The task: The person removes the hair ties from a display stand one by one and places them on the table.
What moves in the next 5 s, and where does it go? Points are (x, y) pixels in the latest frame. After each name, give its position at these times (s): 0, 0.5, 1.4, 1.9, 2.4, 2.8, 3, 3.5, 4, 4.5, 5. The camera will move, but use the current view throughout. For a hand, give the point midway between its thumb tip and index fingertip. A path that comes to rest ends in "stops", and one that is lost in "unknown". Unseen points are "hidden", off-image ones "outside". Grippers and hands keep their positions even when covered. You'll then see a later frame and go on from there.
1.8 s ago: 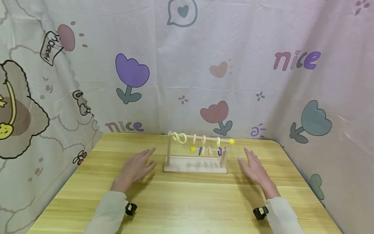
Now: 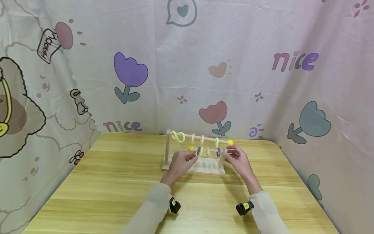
purple hair tie: (199, 151) (199, 150) (191, 149) (187, 150) (182, 152) (175, 156) (168, 157) (153, 161) (144, 167) (137, 173) (135, 176)
left hand: (194, 157) (196, 154) (188, 154) (184, 155) (179, 159) (169, 162) (164, 163) (148, 167) (138, 173) (132, 179) (130, 183)

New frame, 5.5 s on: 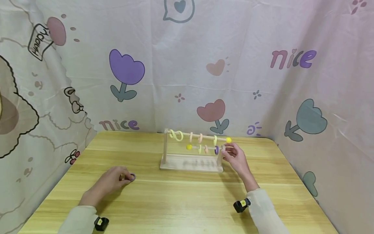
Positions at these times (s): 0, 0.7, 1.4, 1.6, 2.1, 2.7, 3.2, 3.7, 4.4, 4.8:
left hand: (126, 184) (133, 175) (160, 166) (165, 164) (178, 162) (189, 159) (195, 158) (197, 157) (191, 155) (188, 155)

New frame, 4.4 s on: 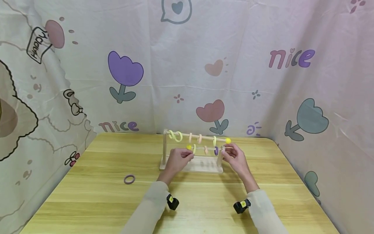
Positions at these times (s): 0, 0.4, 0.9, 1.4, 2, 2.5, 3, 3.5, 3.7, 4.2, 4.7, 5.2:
pale yellow hair tie: (195, 150) (192, 149) (188, 148) (186, 149) (183, 154) (175, 159) (166, 162) (157, 165) (155, 166) (150, 170) (146, 173) (143, 176)
left hand: (190, 156) (187, 156) (183, 156) (181, 157) (176, 162) (167, 166) (158, 170) (149, 172) (146, 174) (141, 176) (137, 181) (134, 184)

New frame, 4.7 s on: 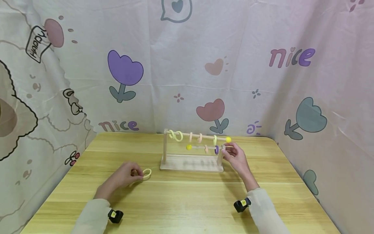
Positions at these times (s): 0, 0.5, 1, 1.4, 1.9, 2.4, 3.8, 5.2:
pale yellow hair tie: (147, 173) (143, 176) (141, 177) (139, 178) stops
left hand: (138, 180) (135, 183) (132, 184) (132, 186) (138, 178) (153, 173) (182, 162) (203, 158)

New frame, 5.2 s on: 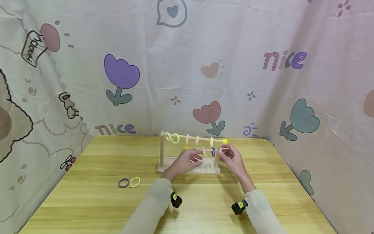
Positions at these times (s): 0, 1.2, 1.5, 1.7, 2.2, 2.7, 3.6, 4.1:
peach hair tie: (203, 151) (195, 151) (191, 151) (190, 151) (186, 150) (185, 149) (176, 152) (171, 157)
left hand: (200, 159) (191, 156) (187, 156) (185, 156) (181, 156) (178, 154) (170, 158) (164, 163)

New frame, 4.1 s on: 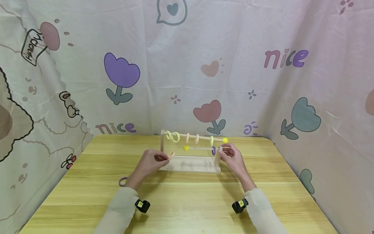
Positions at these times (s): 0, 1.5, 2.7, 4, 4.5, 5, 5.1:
peach hair tie: (171, 156) (153, 174) (148, 179) stops
left hand: (164, 162) (144, 180) (139, 185) (138, 186) (138, 183) (151, 174) (156, 173)

